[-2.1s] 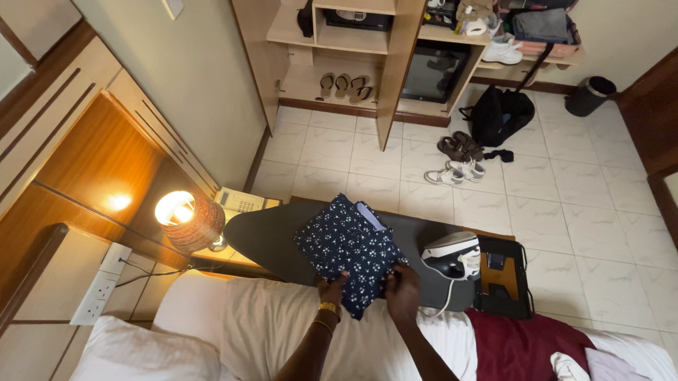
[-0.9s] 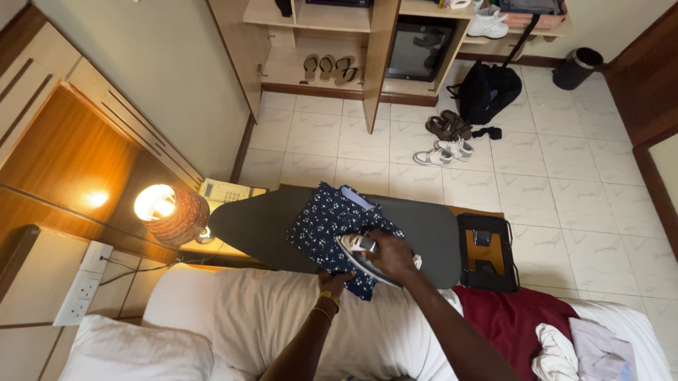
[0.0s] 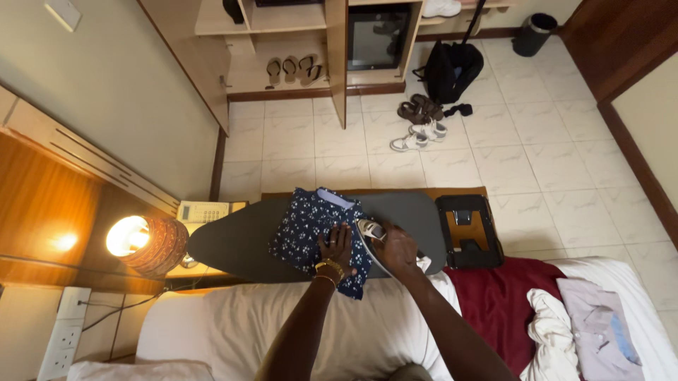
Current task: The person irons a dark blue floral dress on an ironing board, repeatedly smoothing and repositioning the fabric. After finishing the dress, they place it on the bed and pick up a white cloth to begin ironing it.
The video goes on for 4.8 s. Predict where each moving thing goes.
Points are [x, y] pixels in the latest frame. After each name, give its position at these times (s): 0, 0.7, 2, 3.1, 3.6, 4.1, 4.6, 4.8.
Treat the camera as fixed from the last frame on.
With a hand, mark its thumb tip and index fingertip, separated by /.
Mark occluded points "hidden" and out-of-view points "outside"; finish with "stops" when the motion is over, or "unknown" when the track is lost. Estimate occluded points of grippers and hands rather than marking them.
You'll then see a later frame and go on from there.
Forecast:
dark blue floral garment: [318, 235] [318, 235] [318, 235] [318, 235] [318, 235] [318, 235] [314, 249] [313, 249]
white and black steam iron: [383, 243] [383, 242] [342, 228] [327, 224] [309, 239] [302, 257] [332, 255] [364, 235]
left hand: [357, 274]/[349, 228] [357, 281]/[344, 224] [345, 262]/[308, 225] [313, 256]/[288, 232] [298, 268]/[269, 245] [252, 254]/[257, 243] [289, 252]/[284, 256] [304, 251]/[295, 257]
right hand: [375, 240]/[383, 226] [374, 238]/[388, 225] [334, 227]/[344, 214] [314, 215]/[322, 203] [300, 232]/[308, 219] [295, 249]/[301, 233] [331, 245]/[341, 235] [365, 226]/[376, 216]

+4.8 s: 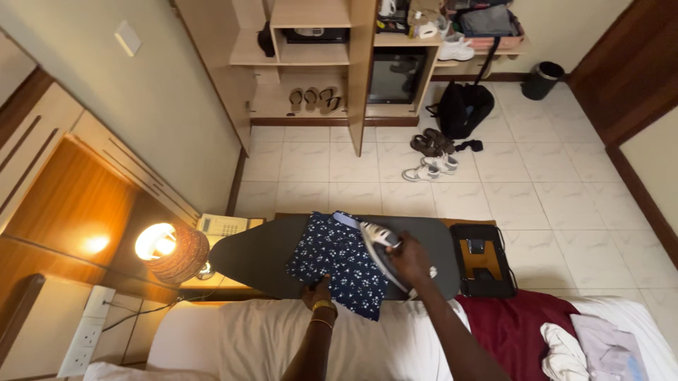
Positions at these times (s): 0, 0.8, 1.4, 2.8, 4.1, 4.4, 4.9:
dark blue floral garment: [339, 262] [351, 261] [359, 275] [580, 334] [607, 363] stops
white and black steam iron: [388, 254] [451, 248] stops
white cloth garment: [565, 360] [565, 360] [565, 360] [565, 360] [520, 376] [508, 331] [367, 211]
left hand: [326, 267]/[317, 273] [329, 271]/[319, 273] [315, 259]/[299, 264] [559, 299]/[548, 270] outside/[529, 345] [510, 334]/[511, 297] [378, 195]/[387, 189]
right hand: [388, 246]/[399, 237] [448, 268]/[460, 262] [389, 280]/[397, 284] [614, 380]/[601, 377] [526, 376]/outside [600, 327]/[581, 311] [403, 241]/[400, 216]

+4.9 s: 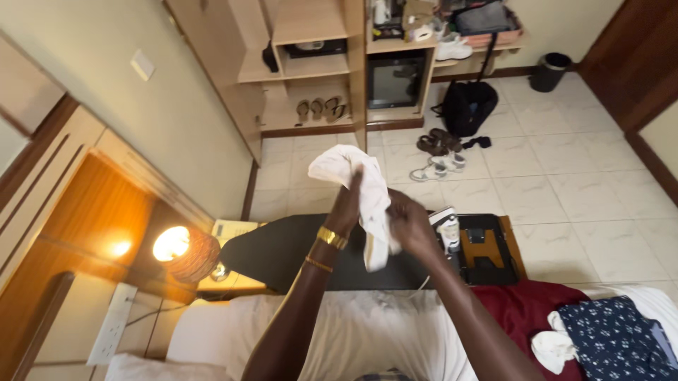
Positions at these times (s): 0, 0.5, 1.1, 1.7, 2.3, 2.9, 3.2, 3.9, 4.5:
white cloth garment: [358, 190] [331, 172] [349, 109] [364, 159] [359, 186] [361, 215] [370, 234] [362, 187] [362, 126]
left hand: [361, 171]/[373, 167] [317, 168]/[324, 164] [251, 93]/[265, 94] [300, 152]/[330, 147] [332, 179]/[335, 171] [329, 188]/[343, 183] [346, 219]/[352, 211] [308, 148]/[310, 129] [316, 171]/[324, 161]
right hand: [387, 212]/[384, 190] [345, 190]/[347, 184] [456, 80]/[432, 84] [418, 151]/[393, 145] [384, 178]/[378, 174] [372, 191]/[361, 191] [373, 214]/[366, 205] [410, 134]/[401, 124] [352, 169]/[362, 154]

